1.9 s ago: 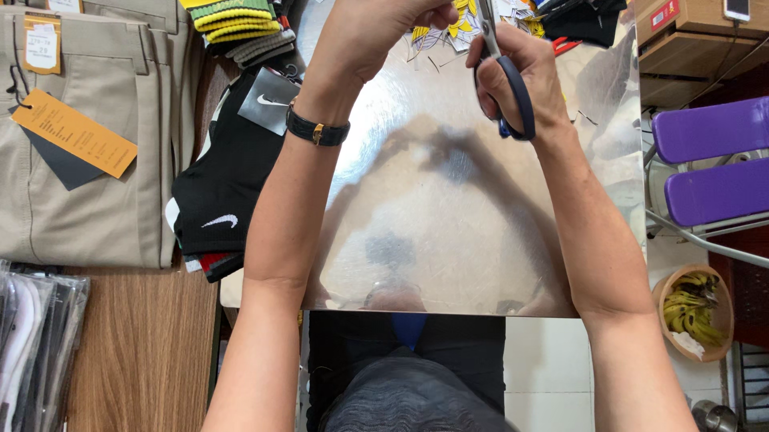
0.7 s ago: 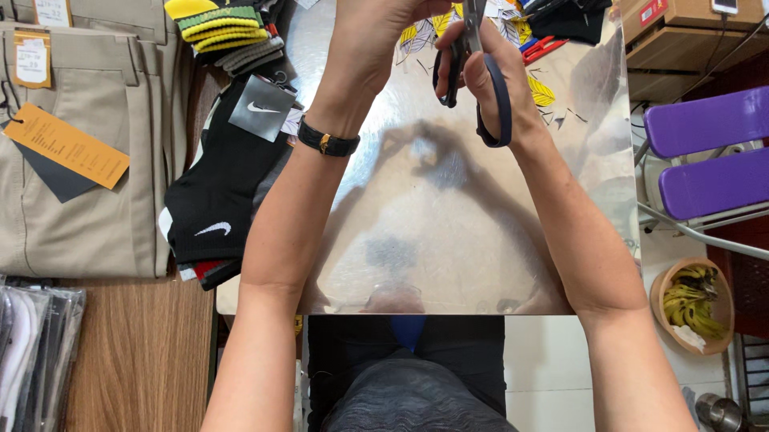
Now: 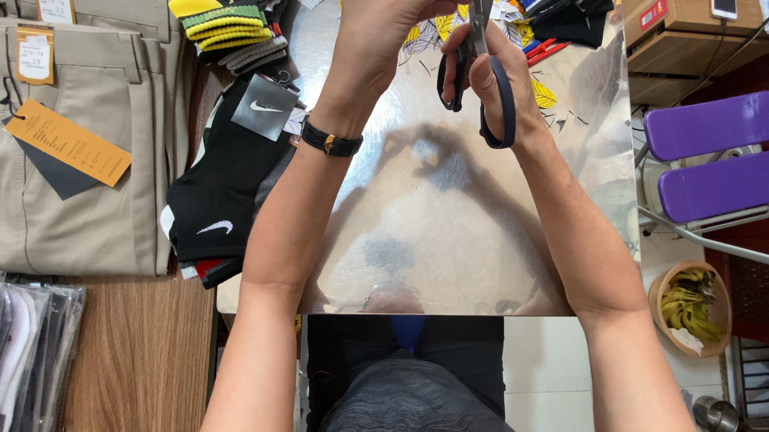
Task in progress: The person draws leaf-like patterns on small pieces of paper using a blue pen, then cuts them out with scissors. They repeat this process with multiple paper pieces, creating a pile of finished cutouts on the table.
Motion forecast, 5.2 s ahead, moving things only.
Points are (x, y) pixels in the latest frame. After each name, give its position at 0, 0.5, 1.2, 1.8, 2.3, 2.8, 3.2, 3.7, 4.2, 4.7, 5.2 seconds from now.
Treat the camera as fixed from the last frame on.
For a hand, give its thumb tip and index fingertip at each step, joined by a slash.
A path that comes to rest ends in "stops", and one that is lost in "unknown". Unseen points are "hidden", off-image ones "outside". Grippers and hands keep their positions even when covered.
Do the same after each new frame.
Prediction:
dark blue-handled scissors: (479, 52) (480, 53) (484, 57) (498, 58) (571, 129) (563, 140) (576, 142) stops
blue ballpoint pen: hidden hidden (488, 124) (488, 124) (488, 124) (488, 124) (491, 96) (476, 123) (446, 99) (523, 135) (508, 166)
small leaf-shaped paper cutout: hidden hidden hidden hidden hidden hidden (439, 205) (431, 183) (429, 191) (423, 184) (414, 180)
left hand: outside outside outside outside/(441, 2) outside outside (443, 223)/(424, 217) (437, 196)/(432, 186) (429, 188)/(435, 184) (410, 201)/(414, 191) (419, 243)/(415, 190)
right hand: (481, 71)/(448, 50) (481, 68)/(450, 57) (481, 76)/(462, 74) (496, 75)/(482, 80) (576, 163)/(597, 139) (540, 168)/(554, 153) (499, 121)/(515, 121) (493, 130)/(479, 140) (467, 146)/(457, 145) (564, 104)/(542, 125) (535, 114)/(520, 149)

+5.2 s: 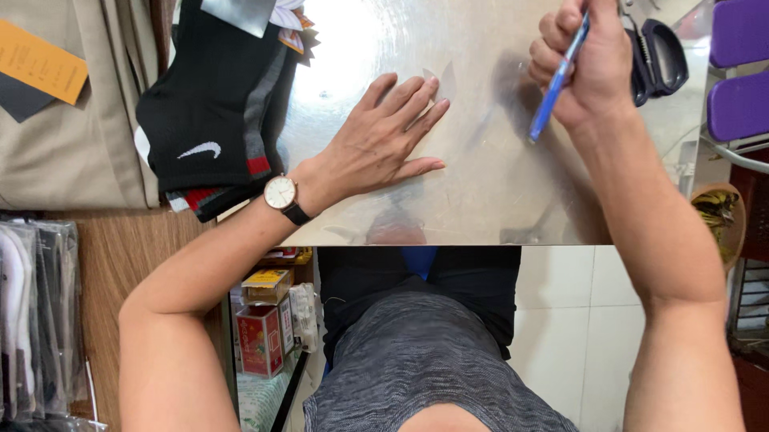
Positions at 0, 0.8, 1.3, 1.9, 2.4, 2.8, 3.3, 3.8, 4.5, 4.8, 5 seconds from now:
blue ballpoint pen: (568, 58) (508, 12) (505, 24) (493, 36) (494, 36) (495, 33) (500, 25) (510, 17) (512, 23) (511, 26) (511, 30)
small leaf-shaped paper cutout: (440, 84) (431, 83) (436, 75) stops
left hand: (443, 165)/(440, 98) (438, 159)/(429, 91) (441, 161)/(431, 87) (435, 153)/(421, 85) stops
right hand: outside/(577, 38) (500, 19)/(483, 23) (465, 53)/(478, 55) (456, 63)/(476, 60) (456, 59)/(475, 59) (458, 53)/(479, 54) (461, 46)/(483, 49) (470, 43)/(491, 45) (473, 55)/(489, 53) (473, 61)/(489, 54) (472, 63)/(491, 59)

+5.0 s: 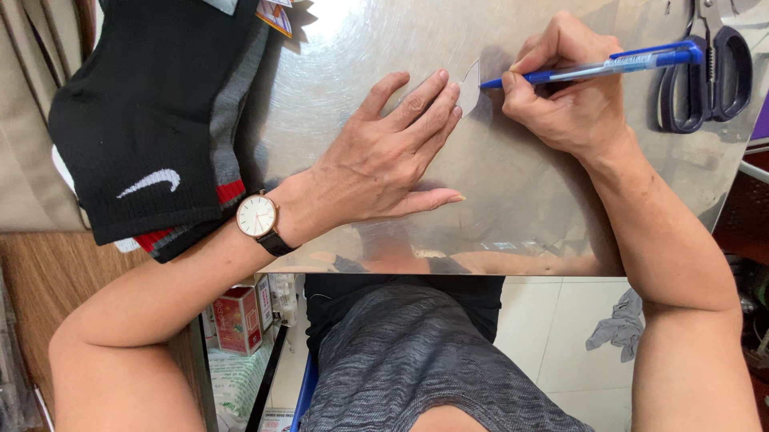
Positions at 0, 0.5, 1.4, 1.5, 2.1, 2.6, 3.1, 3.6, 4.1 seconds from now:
blue ballpoint pen: (591, 68) (588, 79) (579, 71) (576, 70) (572, 85) (587, 75) (576, 86) (574, 80) (569, 75)
small leaf-shaped paper cutout: (467, 89) (467, 91) (465, 93) (465, 91) (464, 93) (465, 110) stops
left hand: (459, 196)/(449, 108) (461, 197)/(447, 110) (444, 184)/(446, 109) (444, 184)/(445, 107) (440, 184)/(441, 108) (434, 189)/(449, 123) (439, 193)/(446, 129) stops
right hand: (510, 75)/(536, 75) (504, 88)/(532, 88) (496, 73)/(521, 76) (493, 73)/(520, 76) (491, 94)/(517, 92) (499, 86)/(525, 82) (492, 98)/(520, 96) (494, 86)/(520, 83) (487, 73)/(514, 72)

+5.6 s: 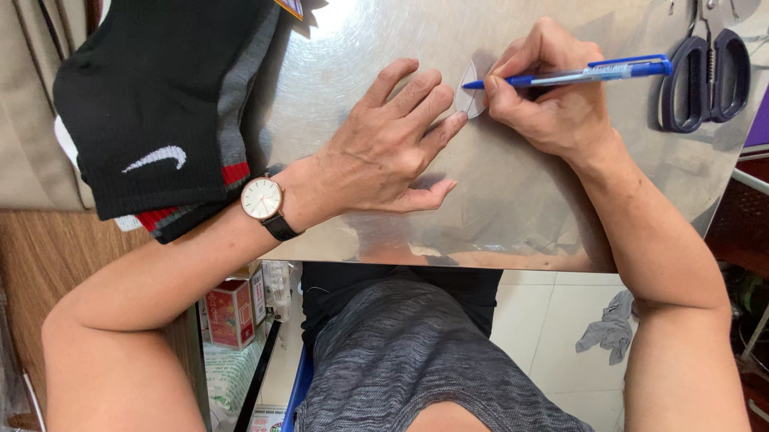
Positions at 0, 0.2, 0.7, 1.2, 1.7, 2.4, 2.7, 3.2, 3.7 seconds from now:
left hand: (447, 184)/(452, 113) (446, 183)/(451, 112) (442, 180)/(453, 110) (422, 171)/(460, 106) (427, 169)/(464, 105) stops
right hand: (489, 78)/(517, 80) (488, 88)/(516, 86) (487, 94)/(510, 89) (495, 107)/(519, 99) (499, 90)/(523, 89) (499, 76)/(526, 76) (505, 63)/(529, 68) (499, 88)/(523, 86) (500, 92)/(523, 89)

